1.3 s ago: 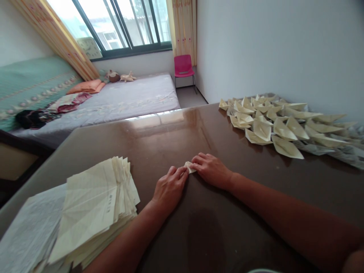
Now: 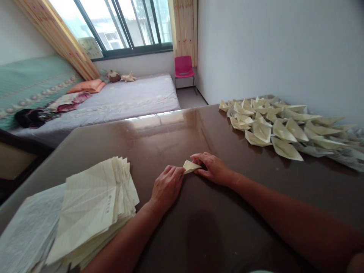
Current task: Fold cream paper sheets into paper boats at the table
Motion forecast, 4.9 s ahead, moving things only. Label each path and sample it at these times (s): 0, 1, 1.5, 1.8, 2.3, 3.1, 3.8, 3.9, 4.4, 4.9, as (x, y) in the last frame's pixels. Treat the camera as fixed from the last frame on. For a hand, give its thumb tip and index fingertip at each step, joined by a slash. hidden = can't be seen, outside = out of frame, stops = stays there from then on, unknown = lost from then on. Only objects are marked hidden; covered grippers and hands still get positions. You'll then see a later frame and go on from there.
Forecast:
cream paper boat: (191, 167) (186, 167) (186, 171) (188, 174) (190, 175) (188, 173) (188, 175) (188, 175) (186, 174) (186, 173)
left hand: (183, 176)/(185, 173) (182, 170)/(184, 162) (186, 173)/(189, 166) (187, 175)/(192, 166) (189, 179)/(192, 162) (181, 176)/(183, 167) (183, 179)/(185, 180) (184, 182)/(186, 182) (184, 188)/(189, 182) (185, 190)/(191, 182)
right hand: (196, 170)/(190, 158) (192, 168)/(188, 158) (190, 172)/(188, 167) (189, 180)/(186, 167) (190, 176)/(188, 169) (194, 173)/(188, 170) (195, 174)/(193, 175) (197, 175)/(192, 175) (191, 179)/(189, 176) (193, 180)/(184, 176)

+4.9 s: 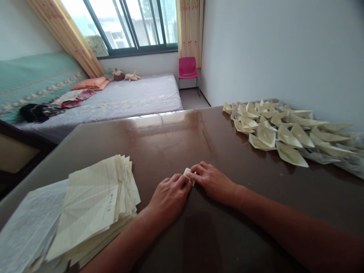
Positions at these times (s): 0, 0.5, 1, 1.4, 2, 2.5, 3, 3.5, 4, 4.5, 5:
cream paper boat: (188, 174) (188, 173) (192, 175) (192, 178) (190, 176) (190, 177) (188, 160) (185, 169) (187, 166) (191, 168) (190, 170)
left hand: (187, 191)/(193, 183) (190, 191)/(194, 182) (190, 189)/(192, 188) (188, 180)/(190, 173) (186, 177)/(190, 173) (186, 177)/(188, 176) (174, 163)/(174, 165) (191, 178)/(185, 162) (185, 170)/(183, 167) (190, 174)/(188, 172) (189, 175)/(187, 178)
right hand: (196, 182)/(186, 177) (195, 182)/(185, 174) (193, 178)/(188, 168) (193, 178)/(195, 176) (194, 175)/(193, 176) (194, 176)/(193, 178) (202, 155)/(203, 156) (197, 166)/(199, 165) (195, 168)/(194, 161) (194, 172)/(200, 173) (193, 170)/(194, 170)

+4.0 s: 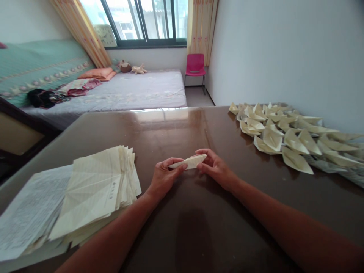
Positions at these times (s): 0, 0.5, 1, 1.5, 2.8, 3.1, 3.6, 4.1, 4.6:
cream paper boat: (190, 162) (193, 165) (192, 167) (194, 164) (198, 170) (207, 165) (334, 140) hidden hidden
left hand: (187, 166)/(185, 163) (192, 171)/(190, 169) (191, 171)/(188, 174) (189, 175)/(188, 164) (191, 175)/(196, 173) (191, 177)/(199, 166) (190, 170)/(191, 165) (192, 174)/(196, 173) (110, 225)/(121, 188)
right hand: (198, 165)/(197, 158) (196, 169)/(202, 171) (196, 166)/(197, 167) (200, 170)/(199, 156) (198, 170)/(195, 170) (211, 166)/(206, 166) (332, 131)/(333, 133) (297, 133)/(293, 134) (214, 179)/(211, 178)

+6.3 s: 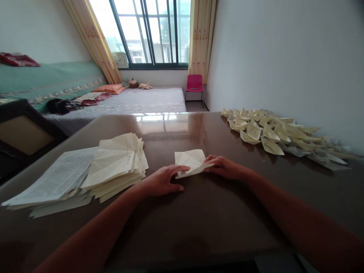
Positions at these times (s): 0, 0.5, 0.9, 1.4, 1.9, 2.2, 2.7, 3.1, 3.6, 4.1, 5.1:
cream lined paper sheet: (191, 162) (187, 157) (189, 155) (188, 153) (192, 152) (194, 152) (196, 152) (196, 153) (197, 152) (200, 153) (194, 159)
left hand: (186, 188)/(191, 169) (179, 163)/(175, 144) (178, 165)/(182, 163) (177, 164)/(178, 158) (192, 181)/(197, 167) (192, 181)/(197, 168) (191, 181)/(197, 168) (191, 182)/(197, 168) (188, 177)/(195, 167) (189, 175)/(194, 169) (183, 176)/(189, 177)
right hand: (206, 171)/(204, 175) (201, 157)/(202, 159) (202, 158)/(197, 147) (201, 158)/(199, 157) (201, 157)/(199, 157) (202, 157)/(197, 157) (205, 179)/(200, 176) (210, 176)/(208, 178) (205, 164)/(205, 167) (201, 166)/(200, 168) (199, 159)/(203, 162)

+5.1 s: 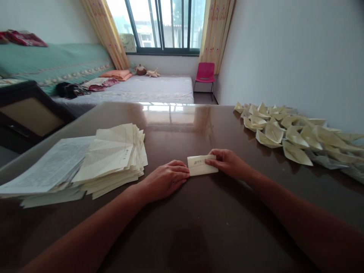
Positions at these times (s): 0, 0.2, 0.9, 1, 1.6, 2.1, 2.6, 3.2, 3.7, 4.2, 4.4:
cream lined paper sheet: (202, 165) (200, 163) (198, 163) (199, 163) (200, 163) (200, 162) (200, 163) (200, 164) (201, 163) (197, 159) (198, 160)
left hand: (186, 181)/(193, 181) (187, 181)/(194, 179) (190, 179)/(195, 172) (197, 192)/(201, 172) (198, 193)/(202, 174) (199, 197)/(202, 173) (193, 193)/(198, 171) (192, 186)/(193, 164) (192, 179)/(188, 154) (190, 178)/(194, 170) (189, 177)/(194, 170)
right hand: (207, 161)/(210, 165) (206, 160)/(209, 161) (204, 159)/(207, 160) (204, 159)/(207, 160) (206, 157)/(206, 151) (197, 196)/(197, 168) (203, 195)/(213, 170) (197, 185)/(201, 161) (205, 165)/(201, 151) (211, 161)/(208, 165) (213, 160)/(209, 164)

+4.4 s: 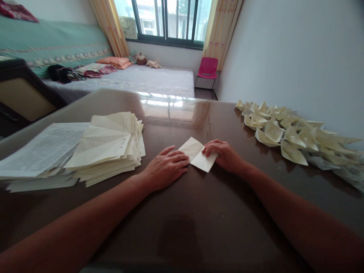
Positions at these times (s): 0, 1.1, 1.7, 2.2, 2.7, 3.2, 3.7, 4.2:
cream lined paper sheet: (196, 154) (200, 161) (193, 158) (191, 157) stops
left hand: (187, 169)/(192, 163) (188, 171)/(196, 168) (189, 171)/(191, 169) (187, 176)/(190, 174) (187, 176)/(189, 174) (189, 178)/(194, 170) stops
right hand: (212, 155)/(207, 158) (202, 151)/(200, 144) (206, 172)/(201, 171) (203, 161)/(206, 165) (201, 160)/(207, 163) stops

